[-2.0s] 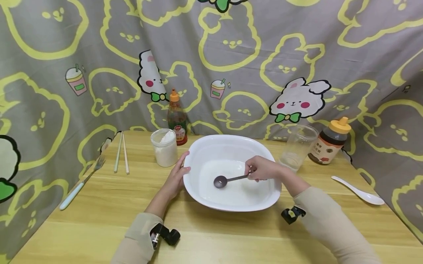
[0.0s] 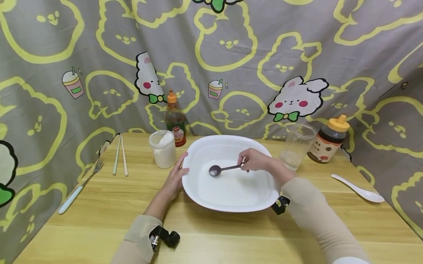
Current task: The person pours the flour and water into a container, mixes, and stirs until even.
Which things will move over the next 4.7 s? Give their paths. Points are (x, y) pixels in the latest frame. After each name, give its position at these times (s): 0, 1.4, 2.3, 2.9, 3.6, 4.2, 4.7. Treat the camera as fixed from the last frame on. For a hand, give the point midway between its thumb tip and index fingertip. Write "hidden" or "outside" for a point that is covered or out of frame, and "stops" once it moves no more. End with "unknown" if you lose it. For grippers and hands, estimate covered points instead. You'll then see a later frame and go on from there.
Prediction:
dark brown long-handled spoon: (227, 168) (224, 179) (230, 165) (242, 191) (238, 167) (251, 166) (238, 183)
right hand: (242, 169) (240, 179) (243, 168) (258, 185) (253, 169) (262, 168) (255, 182)

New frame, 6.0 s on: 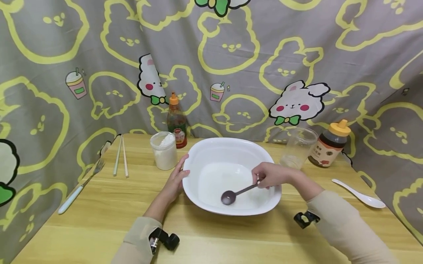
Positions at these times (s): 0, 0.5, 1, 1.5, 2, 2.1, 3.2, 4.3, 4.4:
dark brown long-handled spoon: (242, 191) (249, 168) (225, 181) (258, 183) (238, 166) (230, 167) (257, 171) (254, 195) (262, 190)
right hand: (258, 187) (262, 169) (241, 181) (275, 180) (250, 168) (242, 170) (271, 170) (270, 188) (277, 182)

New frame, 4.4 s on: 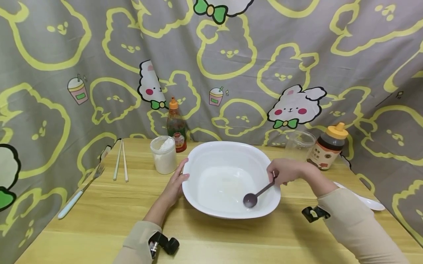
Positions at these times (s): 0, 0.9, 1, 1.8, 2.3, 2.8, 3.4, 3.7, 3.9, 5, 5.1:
dark brown long-handled spoon: (260, 192) (223, 184) (225, 190) (234, 170) (239, 196) (247, 170) (231, 194) (259, 186) (252, 173) (241, 175) (237, 181)
right hand: (276, 184) (237, 184) (241, 188) (247, 172) (255, 190) (259, 171) (248, 191) (273, 180) (266, 173) (255, 178) (252, 182)

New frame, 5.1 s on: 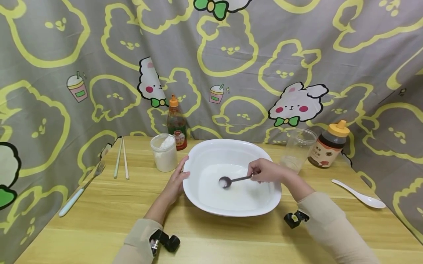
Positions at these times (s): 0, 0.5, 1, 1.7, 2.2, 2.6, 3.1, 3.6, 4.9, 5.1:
dark brown long-handled spoon: (237, 180) (254, 174) (241, 190) (235, 186) (243, 173) (242, 190) (241, 171) (245, 188) (253, 173) (238, 170)
right hand: (253, 180) (267, 175) (258, 186) (252, 184) (256, 176) (258, 186) (253, 173) (261, 184) (266, 171) (251, 171)

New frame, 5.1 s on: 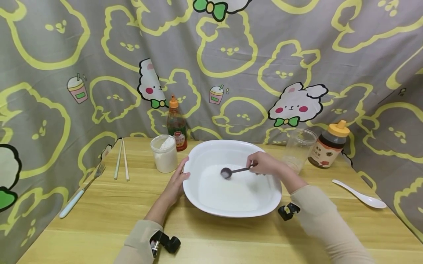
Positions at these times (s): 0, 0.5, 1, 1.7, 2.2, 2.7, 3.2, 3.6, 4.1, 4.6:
dark brown long-handled spoon: (238, 170) (243, 191) (248, 169) (242, 191) (248, 170) (230, 189) (252, 172) (228, 183) (257, 177) (230, 182)
right hand: (251, 172) (259, 186) (260, 169) (256, 187) (260, 170) (245, 185) (264, 172) (244, 185) (269, 175) (246, 182)

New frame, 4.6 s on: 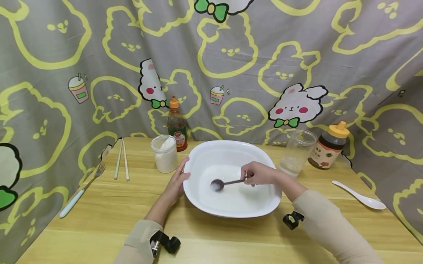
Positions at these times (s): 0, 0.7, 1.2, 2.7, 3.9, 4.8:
dark brown long-handled spoon: (231, 183) (241, 172) (251, 184) (233, 175) (231, 186) (230, 182)
right hand: (246, 183) (253, 175) (265, 182) (248, 178) (246, 183) (245, 181)

